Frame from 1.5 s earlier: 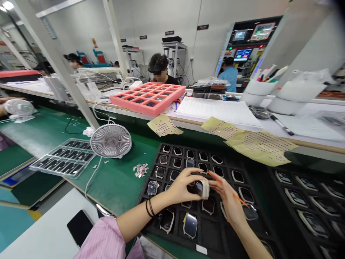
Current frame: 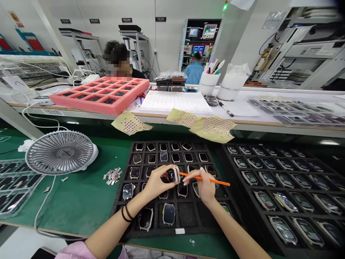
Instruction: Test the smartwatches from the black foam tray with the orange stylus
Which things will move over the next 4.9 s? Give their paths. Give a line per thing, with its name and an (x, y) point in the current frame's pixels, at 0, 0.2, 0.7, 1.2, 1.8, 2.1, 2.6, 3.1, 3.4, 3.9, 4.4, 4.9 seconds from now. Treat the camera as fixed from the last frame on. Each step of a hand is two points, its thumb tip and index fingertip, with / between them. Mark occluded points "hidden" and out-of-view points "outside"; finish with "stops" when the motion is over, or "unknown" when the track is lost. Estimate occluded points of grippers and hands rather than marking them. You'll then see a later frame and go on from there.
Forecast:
orange stylus: (205, 179) (203, 178) (203, 179) (209, 176) (236, 211) (232, 208) (200, 176) (193, 166) (192, 167) stops
silver smartwatch with dark screen: (173, 176) (173, 175) (173, 176) (177, 179) (206, 210) (206, 214) stops
silver smartwatch with green and white display: (225, 209) (225, 209) (225, 209) (225, 209) (225, 209) (225, 213) (192, 181) (173, 170) (172, 173) (170, 171) stops
left hand: (176, 182)/(177, 167) (175, 182)/(177, 167) (176, 183)/(177, 168) (181, 190)/(181, 174) (215, 228)/(207, 201) (212, 236)/(212, 206) (180, 168)/(191, 175) (176, 174)/(174, 162) (171, 167)/(170, 166) (172, 168)/(172, 164) (169, 165)/(171, 163) (173, 170)/(171, 160)
right hand: (201, 169)/(187, 179) (200, 169)/(185, 180) (199, 169)/(185, 181) (206, 167)/(191, 175) (231, 207)/(226, 206) (226, 201)/(220, 202) (194, 171)/(186, 171) (186, 160)/(181, 158) (185, 161)/(180, 160) stops

